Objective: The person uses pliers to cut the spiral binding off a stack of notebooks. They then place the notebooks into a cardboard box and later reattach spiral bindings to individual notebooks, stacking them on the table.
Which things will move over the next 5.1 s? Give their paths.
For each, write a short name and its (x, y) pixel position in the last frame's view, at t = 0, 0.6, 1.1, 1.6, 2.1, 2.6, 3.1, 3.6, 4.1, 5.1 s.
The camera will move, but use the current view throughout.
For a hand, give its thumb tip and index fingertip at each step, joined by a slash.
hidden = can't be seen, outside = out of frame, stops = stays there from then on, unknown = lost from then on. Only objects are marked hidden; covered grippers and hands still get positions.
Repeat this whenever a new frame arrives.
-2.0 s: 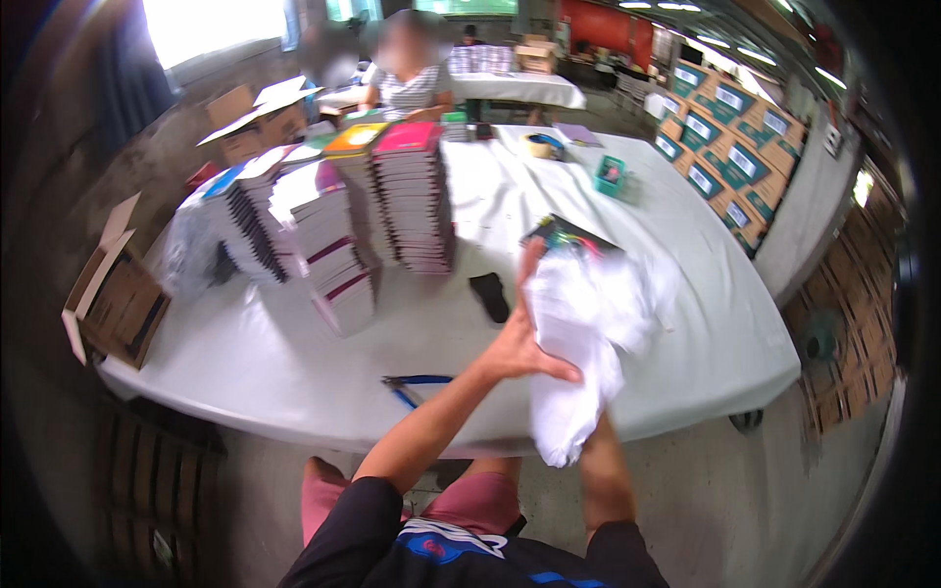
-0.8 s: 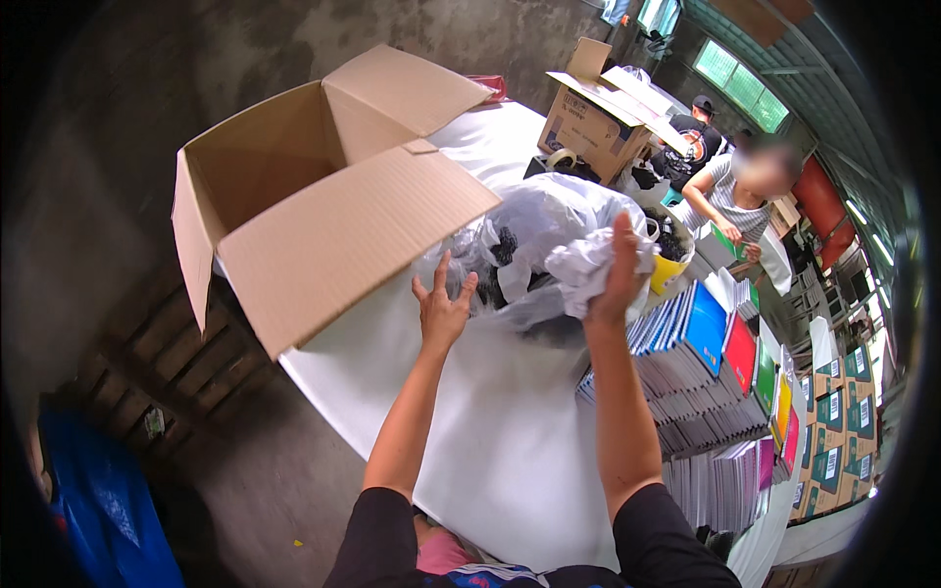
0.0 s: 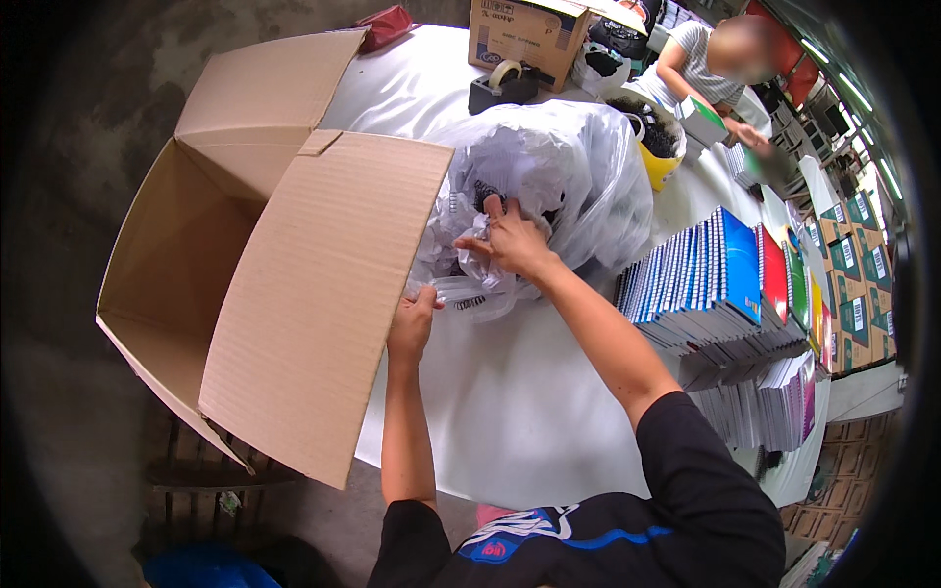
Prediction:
crumpled white paper: (482, 253) (475, 270) (497, 258) (497, 258) (477, 259) (503, 408) (503, 408) (503, 408) (503, 408) hidden
translucent plastic trash bag: (541, 191) (545, 197) (547, 198) (547, 214) (532, 225) (533, 245) (527, 257) (555, 281) (589, 238) (613, 187)
left hand: (431, 295)/(396, 248) (423, 292)/(391, 260) (426, 306)/(388, 262) (424, 345)/(386, 285) (426, 391)/(390, 312) (427, 407)/(424, 354) (440, 413)/(405, 358) (462, 447)/(400, 386) (520, 424)/(440, 334) (540, 174)/(537, 50)
right hand: (457, 248)/(492, 204) (453, 227)/(456, 221) (475, 327)/(459, 314) (482, 274)/(475, 232) (496, 256)/(493, 228) (521, 310)/(495, 294) (555, 458)/(541, 450) (626, 459)/(625, 493) (575, 231)/(574, 201) (775, 260)/(778, 235)

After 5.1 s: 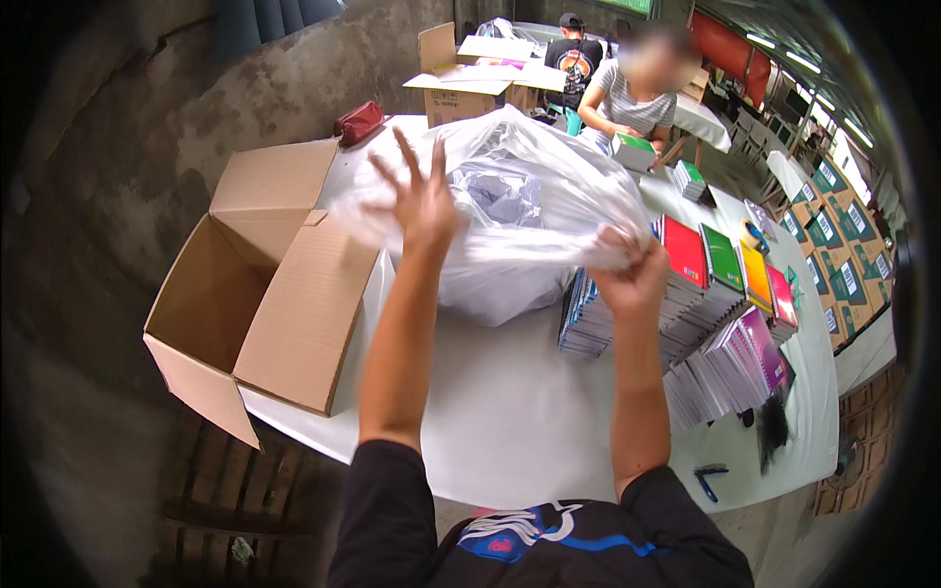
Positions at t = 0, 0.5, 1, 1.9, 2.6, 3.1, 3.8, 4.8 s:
translucent plastic trash bag: (503, 220) (496, 262) (501, 241) (472, 250) (473, 236) (477, 240) (466, 231) (489, 253)
left hand: (456, 225)/(438, 141) (415, 251)/(427, 248) (436, 213)/(441, 191) (354, 200)/(360, 174) (378, 213)/(373, 201) (413, 186)/(423, 164) (425, 247)/(414, 210) (470, 324)/(454, 289)
right hand: (631, 227)/(621, 207) (568, 286)/(576, 227) (435, 219)/(432, 189) (460, 238)/(466, 204) (483, 151)/(469, 127) (506, 156)/(502, 135) (527, 196)/(525, 175) (551, 371)/(541, 347)

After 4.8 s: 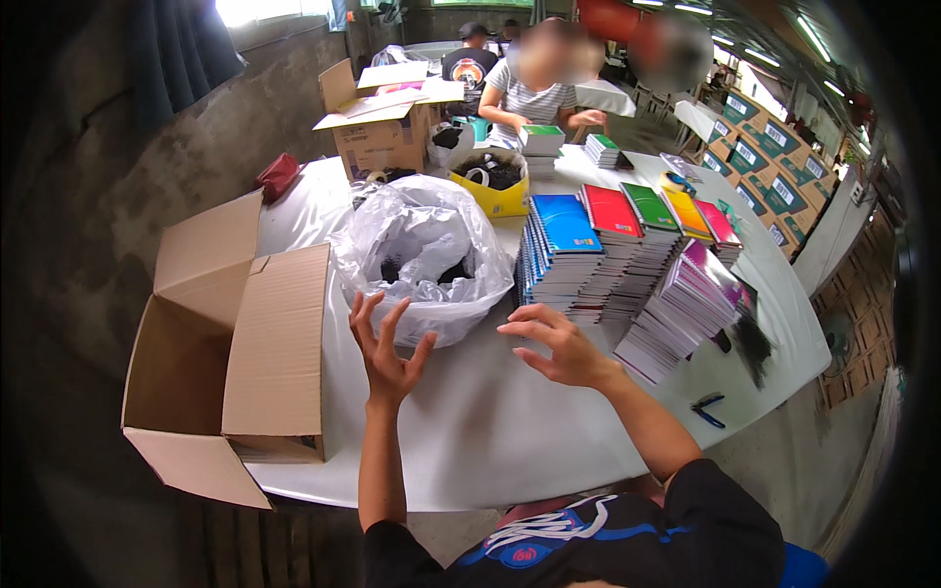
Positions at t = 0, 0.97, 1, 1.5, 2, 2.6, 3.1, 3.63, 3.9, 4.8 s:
purple notebook: (712, 273) (712, 273) (712, 273) (712, 273) (712, 273) (712, 273) (712, 273) (707, 252) (772, 322) (672, 412)
left hand: (431, 333)/(407, 304) (674, 480)/(685, 463) (677, 481)/(689, 463) (649, 489)/(658, 474) (633, 491)/(640, 482) (678, 455)/(684, 428) (659, 371)/(620, 356) (663, 357)/(626, 350) (692, 368)/(653, 346) (675, 407)/(663, 402)
right hand: (522, 355)/(505, 334) (750, 417)/(751, 392) (752, 415)/(753, 391) (755, 346)/(758, 321) (728, 341)/(728, 321) (754, 323)/(752, 309) (729, 251)/(714, 247) (697, 248)/(698, 229) (753, 322)/(758, 300) (719, 401)/(713, 392)

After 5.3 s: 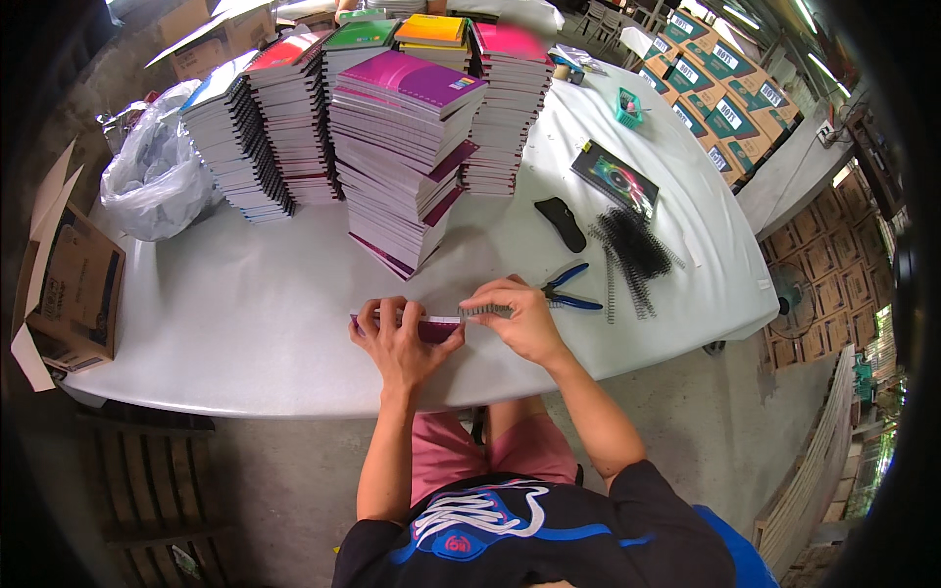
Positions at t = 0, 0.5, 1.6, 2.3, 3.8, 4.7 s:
blue-handled pliers: (566, 290) (566, 290) (566, 290) (566, 290) (549, 279) (514, 372)
black rubber pad: (560, 223) (560, 223) (476, 337) (446, 310) (485, 235) (485, 235)
purple notebook: (419, 326) (424, 325) (422, 335) (437, 335) (437, 297) (462, 281)
black spiral coil: (485, 310) (482, 319) (507, 359) (470, 341) (444, 283) (476, 284)
left hand: (455, 329)/(420, 315) (459, 328)/(419, 316) (461, 343)/(415, 326) (456, 341)/(410, 306) (412, 308)/(400, 303) (456, 318)/(454, 303)
right hand: (472, 321)/(464, 305) (472, 320)/(465, 296) (489, 327)/(476, 315) (477, 320)/(456, 307) (547, 299)/(555, 266) (498, 380)/(496, 334)

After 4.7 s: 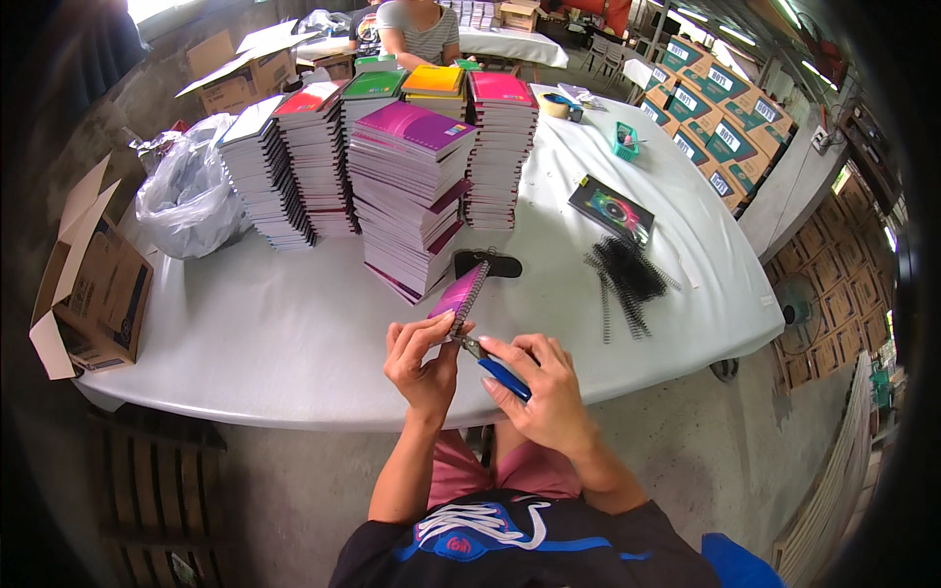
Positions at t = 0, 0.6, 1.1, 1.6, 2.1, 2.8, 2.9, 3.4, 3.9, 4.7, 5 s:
blue-handled pliers: (497, 367) (532, 332) stops
purple notebook: (459, 298) (337, 349) (310, 361) stops
purple notebook: (415, 126) (415, 126) (413, 129) (412, 118) (396, 257) (454, 68) (438, 86) (429, 362) (434, 363) stops
black spiral coil: (469, 298) (310, 337) (290, 352) stops
left hand: (456, 332)/(452, 317) (322, 361)/(303, 347) (334, 382)/(319, 360) (347, 344)/(304, 315) (402, 280)/(380, 258) (418, 126)/(371, 100) (411, 126)/(373, 102) (412, 363)/(426, 349) (468, 364)/(431, 353) stops
right hand: (490, 384)/(488, 343) (517, 345)/(525, 319) (437, 122)/(458, 120) (436, 157)/(472, 130) (457, 262)/(470, 248) (473, 86)/(490, 84) (465, 116)/(482, 111) (590, 280)/(601, 256) (616, 277)/(608, 241) (485, 356)/(474, 338) (480, 364)/(471, 354)

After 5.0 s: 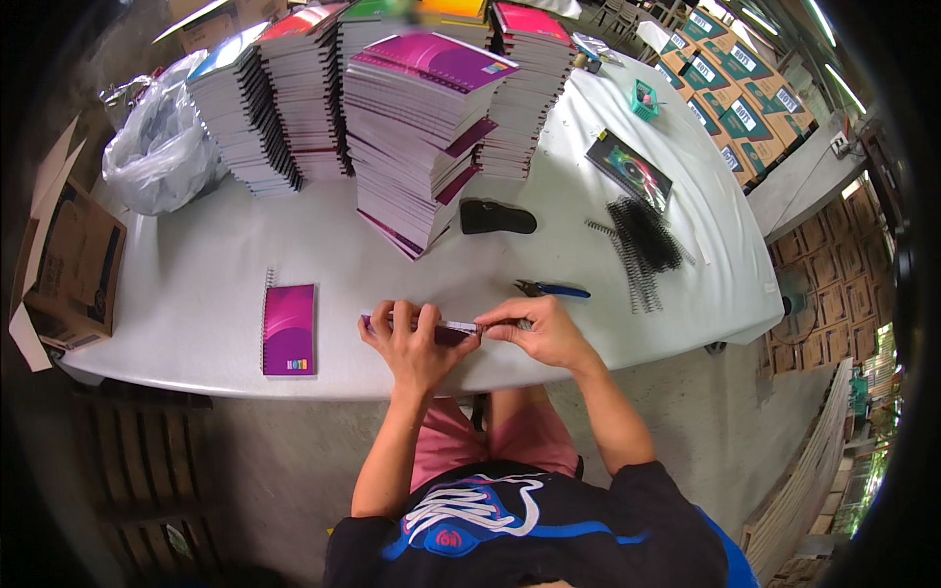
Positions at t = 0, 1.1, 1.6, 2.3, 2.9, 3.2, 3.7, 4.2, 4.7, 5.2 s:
blue-handled pliers: (547, 290) (547, 290) (547, 290) (547, 290) (547, 290) (547, 290) (547, 290) (556, 316) (591, 320) (789, 485)
black rubber pad: (497, 218) (497, 218) (501, 225) (469, 311) (431, 326) (419, 315) (525, 216) (533, 221) stops
purple notebook: (438, 331) (443, 334) (434, 343) (429, 335) (430, 339) (431, 341) (432, 324) (409, 306) (412, 313) (412, 314)
black spiral coil: (500, 323) (490, 331) (513, 350) (502, 356) (479, 350) (460, 348) (424, 311) (412, 286) (412, 292) (411, 295)
left hand: (471, 329)/(433, 321) (472, 337)/(434, 326) (465, 345)/(419, 332) (454, 342)/(406, 320) (451, 347)/(384, 285) (450, 351)/(386, 291) (386, 308)/(377, 292) (362, 303)/(357, 287) (360, 301)/(359, 292) (374, 305)/(361, 303)
right hand: (488, 334)/(478, 321) (485, 331)/(477, 313) (511, 246)/(503, 228) (490, 325)/(466, 308) (463, 320)/(434, 304) (446, 327)/(415, 311) (520, 274)/(543, 219) (504, 329)/(527, 286) (521, 319)/(552, 290) (785, 495)/(794, 473)

